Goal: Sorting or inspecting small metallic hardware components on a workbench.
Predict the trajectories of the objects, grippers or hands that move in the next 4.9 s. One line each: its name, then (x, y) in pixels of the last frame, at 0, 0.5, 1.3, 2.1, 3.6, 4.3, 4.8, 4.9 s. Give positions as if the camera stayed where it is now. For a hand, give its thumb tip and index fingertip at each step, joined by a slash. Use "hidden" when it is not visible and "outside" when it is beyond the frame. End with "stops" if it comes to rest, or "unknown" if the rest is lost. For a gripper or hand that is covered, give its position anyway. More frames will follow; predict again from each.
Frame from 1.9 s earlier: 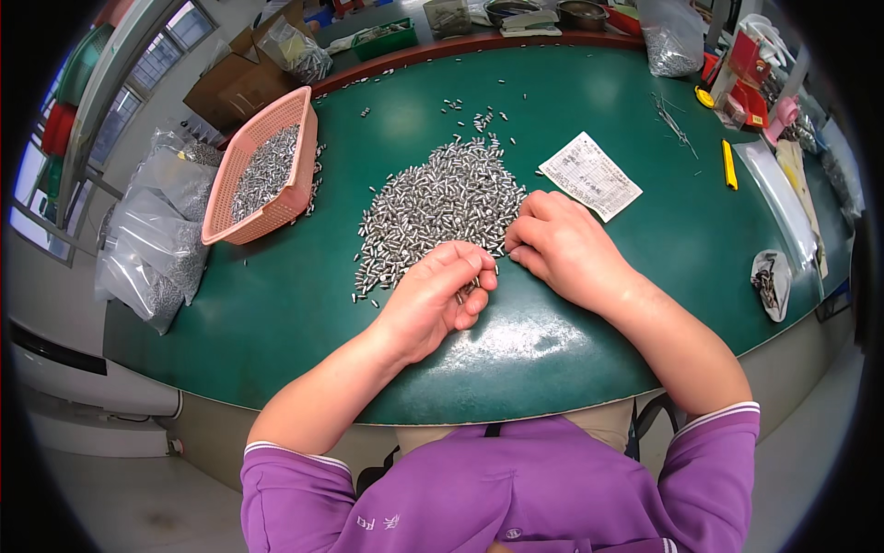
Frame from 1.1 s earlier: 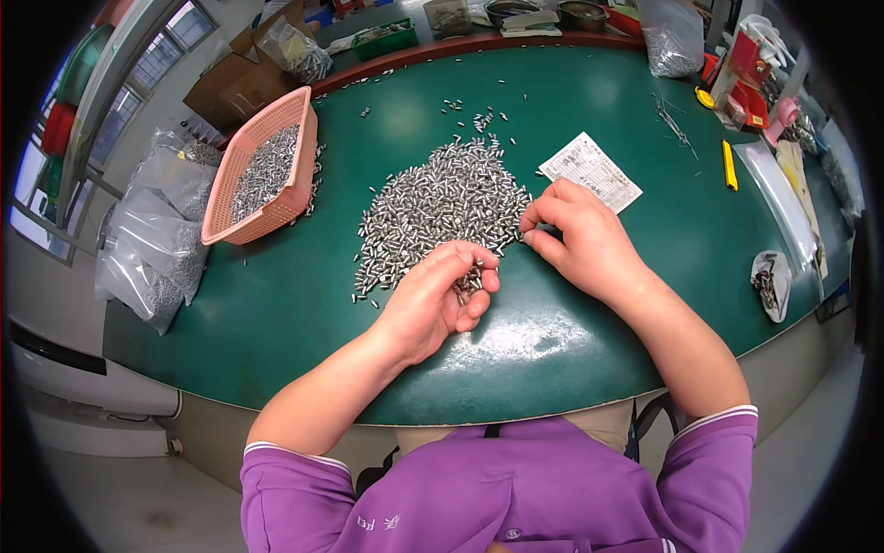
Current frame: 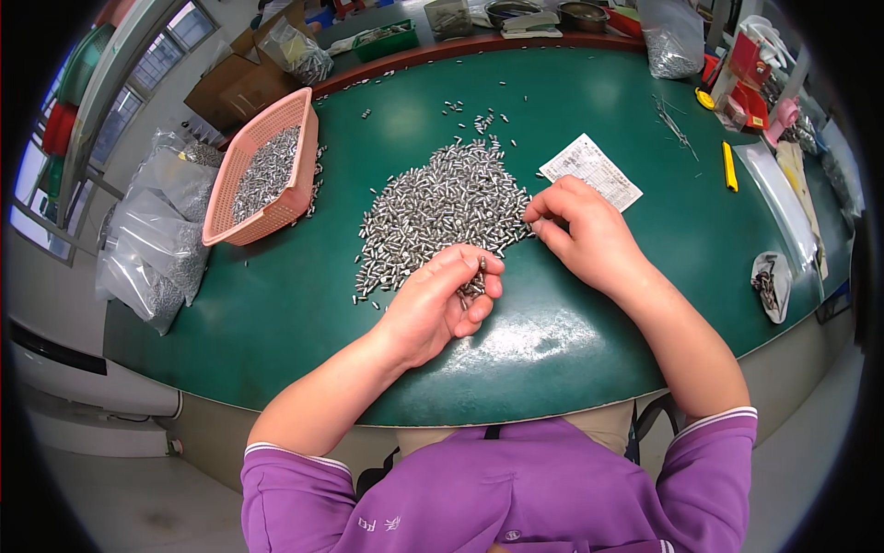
small metal sleeve: hidden hidden hidden hidden hidden (519, 244) (492, 265) (492, 265)
right hand: (540, 229)/(537, 218) (525, 244)/(526, 237) (535, 240)/(533, 230) (542, 221)/(539, 210) (531, 232)/(527, 219) (532, 241)/(536, 234) (501, 265)/(500, 255) (504, 262)/(501, 251)

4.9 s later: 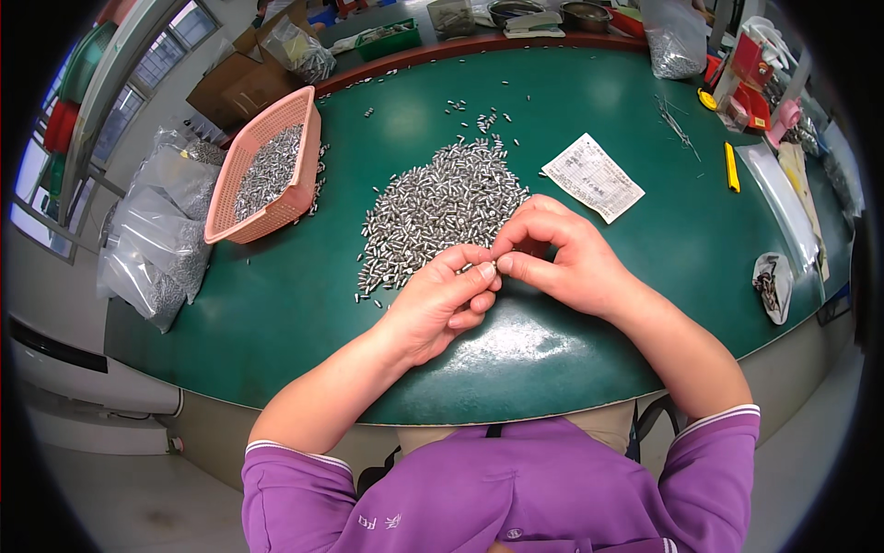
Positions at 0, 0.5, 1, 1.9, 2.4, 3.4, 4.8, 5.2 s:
handful of small metal sleeves: (467, 288) (466, 287) (468, 293) (466, 284) (471, 294) (482, 297) (473, 304) (470, 296)
left hand: (488, 263)/(495, 260) (472, 255)/(491, 262) (480, 263)/(497, 261) (489, 266)/(494, 258) (486, 263)/(497, 263) (510, 303)/(514, 301) (492, 273)/(501, 284) (481, 266)/(495, 278)
right hand: (506, 260)/(503, 250) (530, 253)/(528, 240) (531, 245)/(532, 236) (503, 262)/(497, 255) (531, 237)/(529, 226) (515, 279)/(516, 270) (647, 116)/(651, 116) (590, 161)/(588, 138)

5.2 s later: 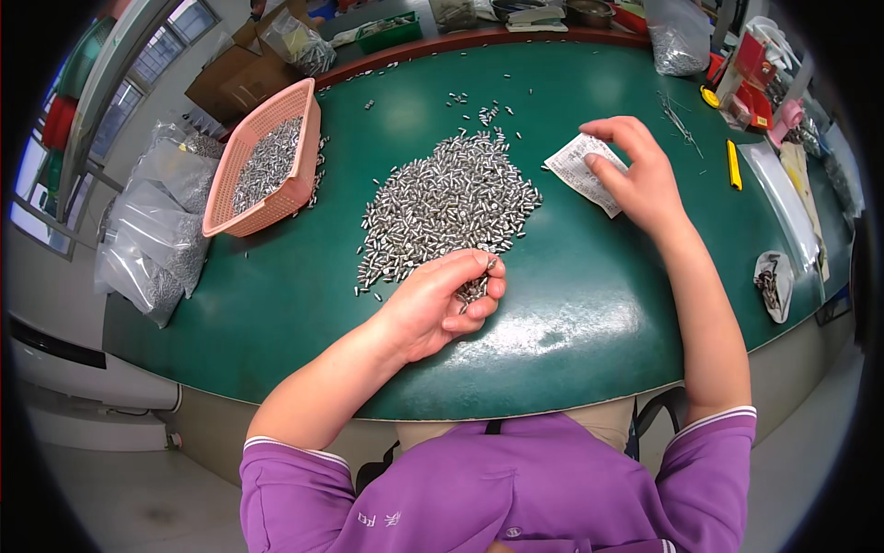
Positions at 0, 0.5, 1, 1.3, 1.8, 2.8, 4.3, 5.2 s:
small metal sleeve: hidden hidden hidden (514, 239) (498, 261) hidden hidden hidden
left hand: (483, 260)/(498, 272) (486, 256)/(497, 265) (490, 258)/(499, 267) (493, 262)/(502, 270) (496, 262)/(501, 262) (472, 244)/(487, 263) (494, 260)/(500, 255) (485, 256)/(501, 257)
right hand: (595, 156)/(592, 132) (538, 242)/(537, 231) (531, 241)/(531, 229) (528, 241)/(529, 229) (511, 261)/(508, 248) (525, 241)/(507, 215) (511, 255)/(508, 244) (534, 236)/(530, 226)

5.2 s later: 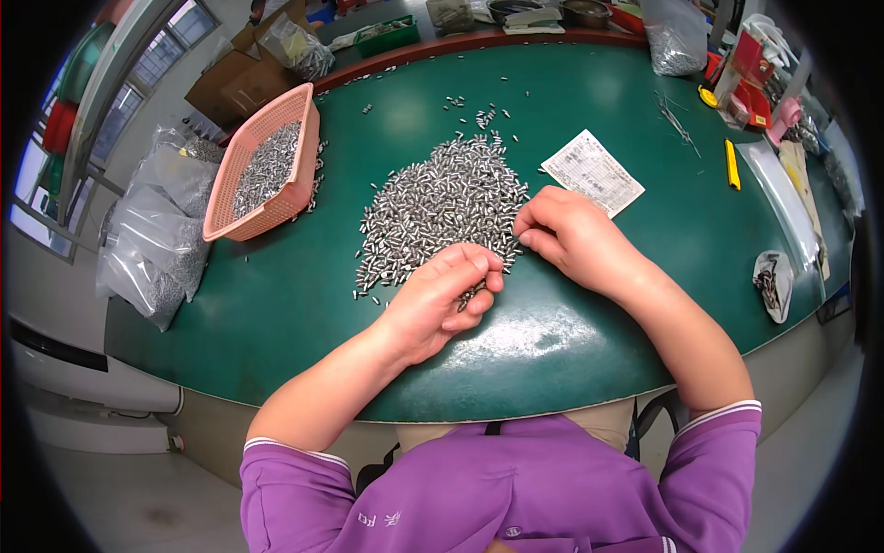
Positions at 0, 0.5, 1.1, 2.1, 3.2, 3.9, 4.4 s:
right hand: (531, 238)/(527, 228) (520, 245)/(517, 235) (511, 255)/(512, 246) (515, 253)/(517, 241) (523, 244)/(521, 236) stops

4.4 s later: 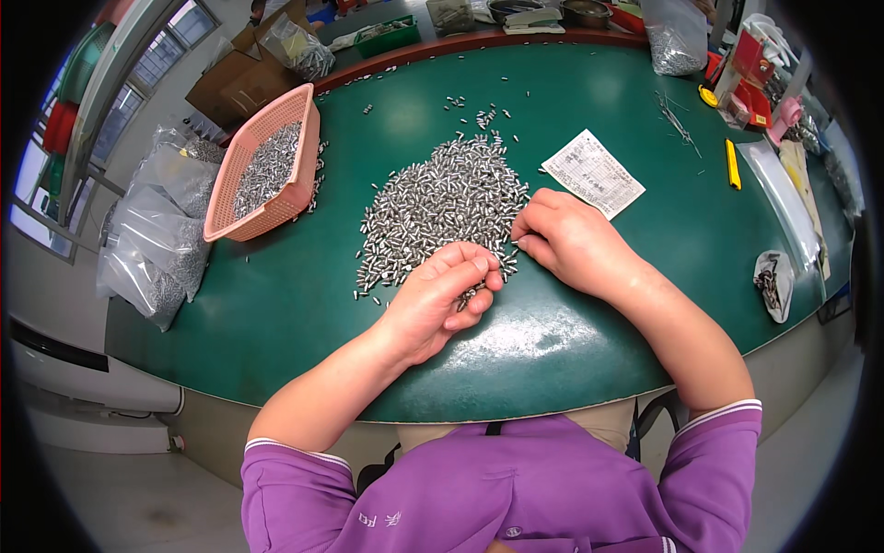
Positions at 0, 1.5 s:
right hand: (527, 244)/(523, 233) (511, 252)/(510, 240)

